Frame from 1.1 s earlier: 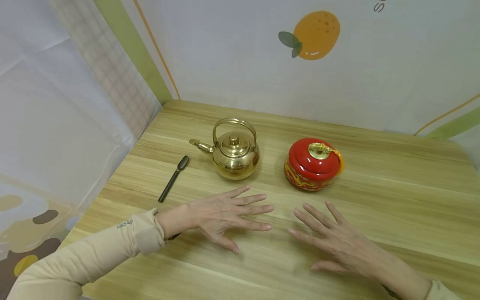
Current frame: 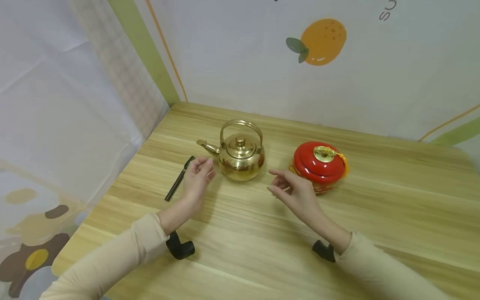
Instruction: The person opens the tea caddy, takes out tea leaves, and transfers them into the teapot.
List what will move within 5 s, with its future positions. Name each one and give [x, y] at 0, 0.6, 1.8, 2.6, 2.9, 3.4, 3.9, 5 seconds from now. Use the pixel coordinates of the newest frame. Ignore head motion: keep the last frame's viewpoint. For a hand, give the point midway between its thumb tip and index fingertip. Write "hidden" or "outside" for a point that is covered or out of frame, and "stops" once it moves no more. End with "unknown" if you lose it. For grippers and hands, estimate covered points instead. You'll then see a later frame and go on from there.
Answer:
gold teapot lid: [241, 147] [241, 147] [238, 146] [236, 146] [240, 160] [249, 194] [248, 204] [248, 206]
left hand: [207, 159] [203, 145] stops
right hand: [266, 181] [241, 149] [236, 140] [235, 142] [239, 157] [247, 194] [246, 204] [245, 205]

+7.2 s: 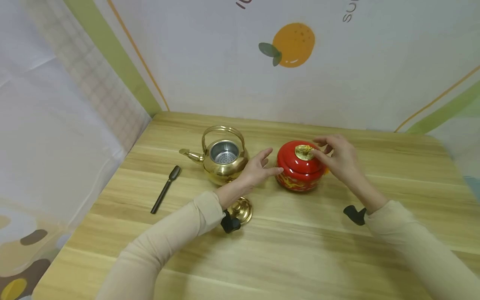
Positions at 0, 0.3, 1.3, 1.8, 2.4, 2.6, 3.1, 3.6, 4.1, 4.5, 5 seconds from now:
red tea caddy lid with yellow tassel: [301, 157] [301, 157] [302, 157] [302, 157] [301, 157] [301, 157] [305, 156] [319, 161] [355, 177] [362, 192] [358, 198]
right hand: [310, 146] [308, 148] [303, 151] [303, 151] [303, 151] [303, 151] [308, 149] [322, 154] [356, 171] [364, 188] [359, 194]

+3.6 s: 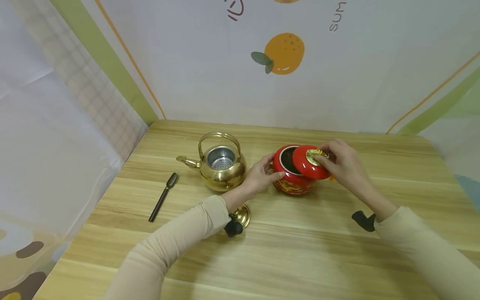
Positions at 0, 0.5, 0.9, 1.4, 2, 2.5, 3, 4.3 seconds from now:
red tea caddy lid with yellow tassel: [312, 163] [348, 177] [356, 192] [352, 198] stops
right hand: [315, 156] [349, 172] [357, 188] [353, 194] [353, 197] [354, 186] [338, 175] [308, 164]

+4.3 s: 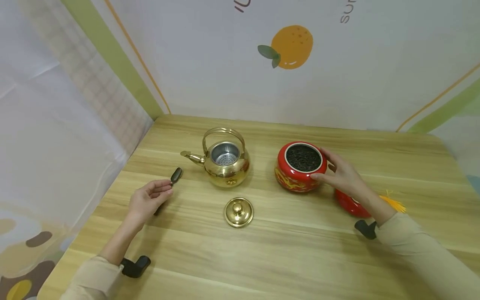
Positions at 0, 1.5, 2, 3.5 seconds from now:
dark tea scoop: [169, 187] [166, 191] [156, 177] [278, 158]
left hand: [167, 187] [158, 201] [149, 187] [266, 160]

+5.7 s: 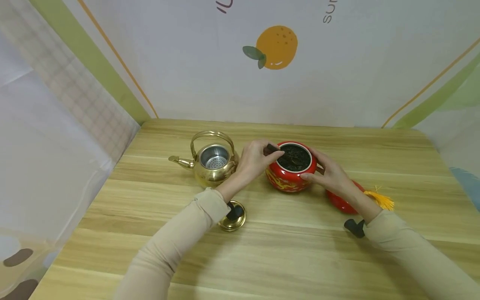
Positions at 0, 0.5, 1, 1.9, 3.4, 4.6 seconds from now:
dark tea scoop: [281, 153] [281, 157] [281, 159] [282, 159] [276, 160] [266, 156]
left hand: [278, 152] [276, 155] [275, 158] [276, 157] [271, 158] [256, 156]

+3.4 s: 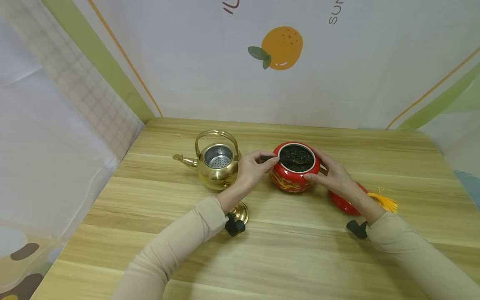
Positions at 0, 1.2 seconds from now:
dark tea scoop: [280, 160] [270, 157]
left hand: [274, 158] [260, 156]

